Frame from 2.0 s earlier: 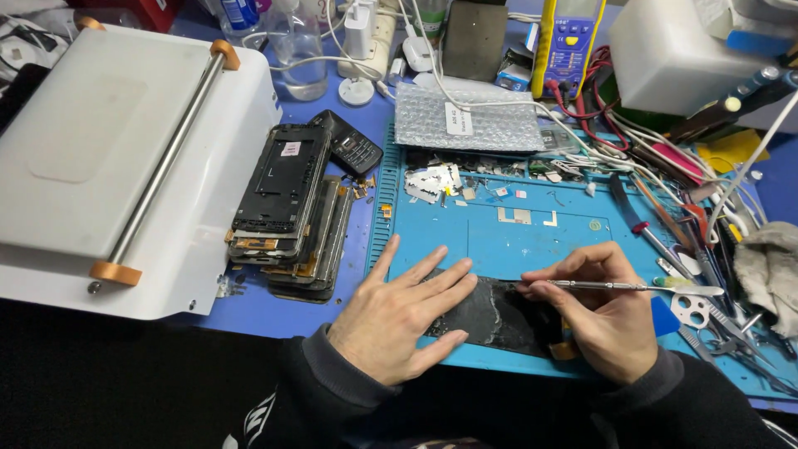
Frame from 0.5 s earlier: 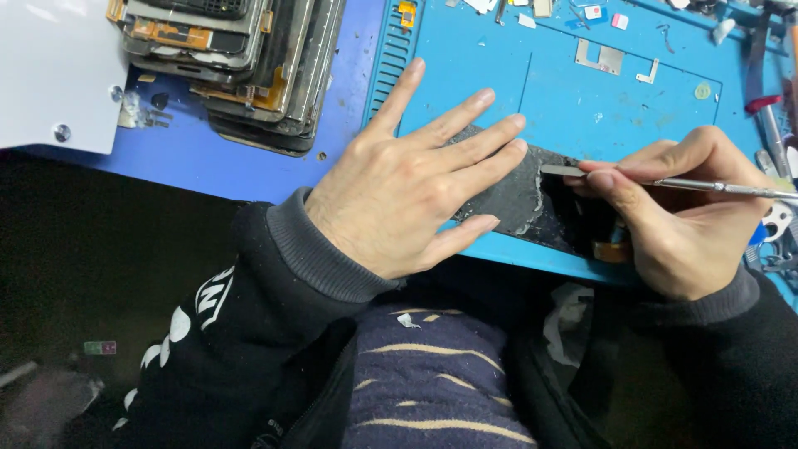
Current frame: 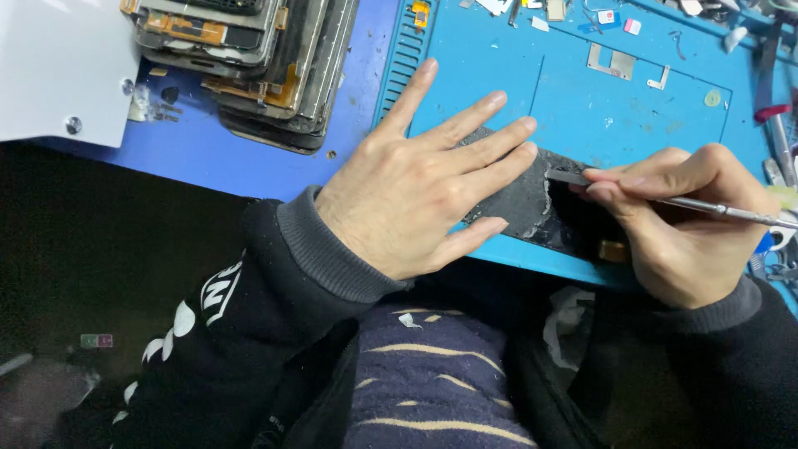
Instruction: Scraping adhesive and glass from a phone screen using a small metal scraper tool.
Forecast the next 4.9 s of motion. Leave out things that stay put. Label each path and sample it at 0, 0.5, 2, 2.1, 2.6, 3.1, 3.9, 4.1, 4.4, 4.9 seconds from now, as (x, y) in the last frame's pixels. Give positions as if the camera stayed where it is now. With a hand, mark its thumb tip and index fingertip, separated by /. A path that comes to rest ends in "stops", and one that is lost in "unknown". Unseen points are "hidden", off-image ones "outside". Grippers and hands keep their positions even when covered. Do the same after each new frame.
small metal scraper tool: (681, 202) (689, 200) (683, 209) (685, 210) (683, 211) (690, 206) (696, 207) (690, 210) (690, 207) (697, 212)
right hand: (609, 181)/(652, 193) (616, 179)/(659, 193) (605, 187)/(643, 200) (609, 185)/(652, 201) (602, 187)/(635, 199) (611, 181)/(649, 197) (614, 181)/(652, 198) (610, 184)/(645, 198) (608, 184)/(647, 199) (610, 186)/(651, 202)

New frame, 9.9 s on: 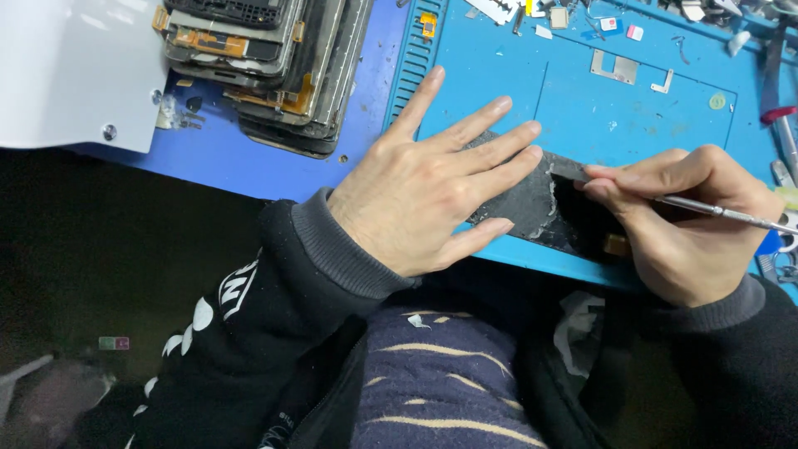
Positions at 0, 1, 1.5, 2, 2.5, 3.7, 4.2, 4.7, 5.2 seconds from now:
small metal scraper tool: (688, 203) (685, 215) (683, 210) (689, 209) (679, 211) (684, 213) (678, 213) (675, 215) (694, 221)
left hand: (504, 232)/(531, 151) (503, 231)/(529, 152) (502, 234)/(528, 152) (501, 231)/(529, 151) (504, 230)/(529, 150) (504, 231)/(529, 151) (503, 230)/(528, 150) (503, 229)/(531, 148) (515, 232)/(550, 146)
right hand: (610, 181)/(649, 195) (601, 188)/(647, 207) (599, 191)/(636, 199) (603, 189)/(645, 203) (603, 188)/(634, 198) (598, 184)/(639, 202) (595, 183)/(635, 199) (590, 183)/(630, 197) (601, 189)/(619, 192)

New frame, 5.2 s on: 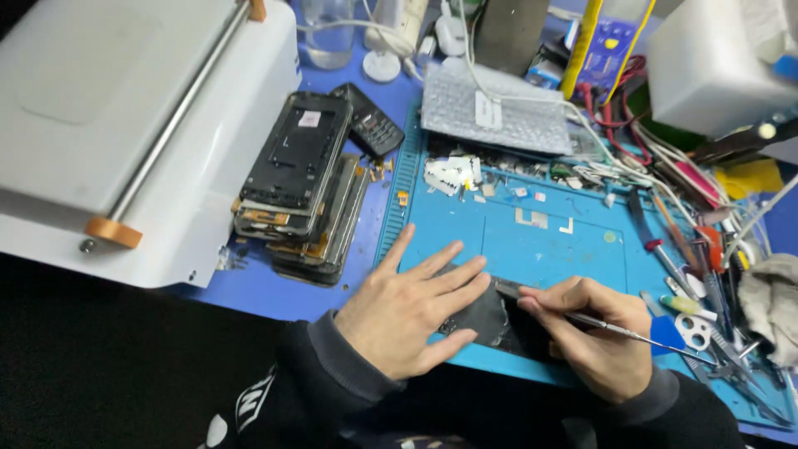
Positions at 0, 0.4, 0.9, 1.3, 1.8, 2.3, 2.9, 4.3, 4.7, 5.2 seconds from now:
small metal scraper tool: (598, 324) (601, 316) (604, 314) (598, 315) (619, 314) (597, 307) (585, 316) (584, 318) stops
left hand: (470, 341)/(482, 278) (474, 342)/(485, 280) (475, 342)/(486, 281) (474, 344)/(486, 283) (474, 343)/(484, 279) (467, 341)/(473, 281) (467, 344)/(473, 285) (467, 348)/(465, 297) (467, 348)/(462, 304) (466, 347)/(462, 305)
right hand: (532, 305)/(543, 307) (531, 305)/(544, 311) (535, 304)/(543, 303) (538, 305)/(544, 303) (557, 297)/(577, 287) (551, 292)/(573, 284) (536, 300)/(565, 307) (534, 301)/(564, 313) stops

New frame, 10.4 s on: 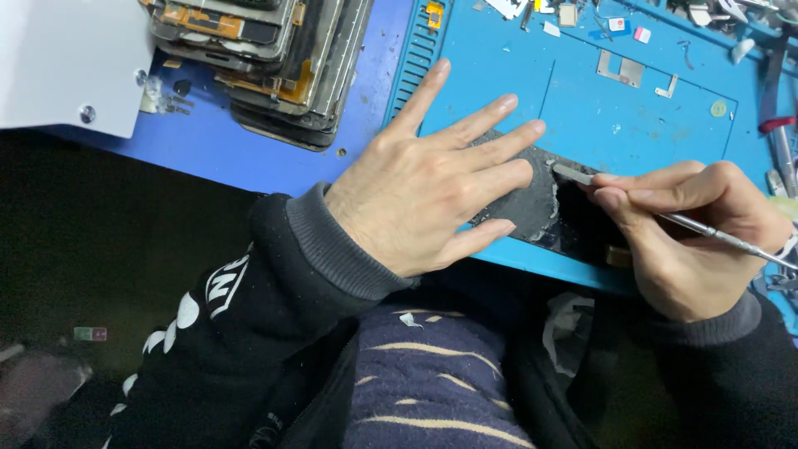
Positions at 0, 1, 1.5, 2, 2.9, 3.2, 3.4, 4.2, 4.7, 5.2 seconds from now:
small metal scraper tool: (688, 223) (694, 219) (675, 218) (692, 213) (672, 216) (679, 210) (689, 215) (679, 215) (689, 214) (677, 216)
right hand: (611, 190)/(654, 208) (614, 185)/(657, 201) (602, 184)/(636, 198) (621, 179)/(660, 195) (607, 189)/(645, 203) (612, 183)/(650, 200) (618, 184)/(658, 196) (610, 189)/(648, 202) (612, 187)/(652, 201) (609, 190)/(644, 201)

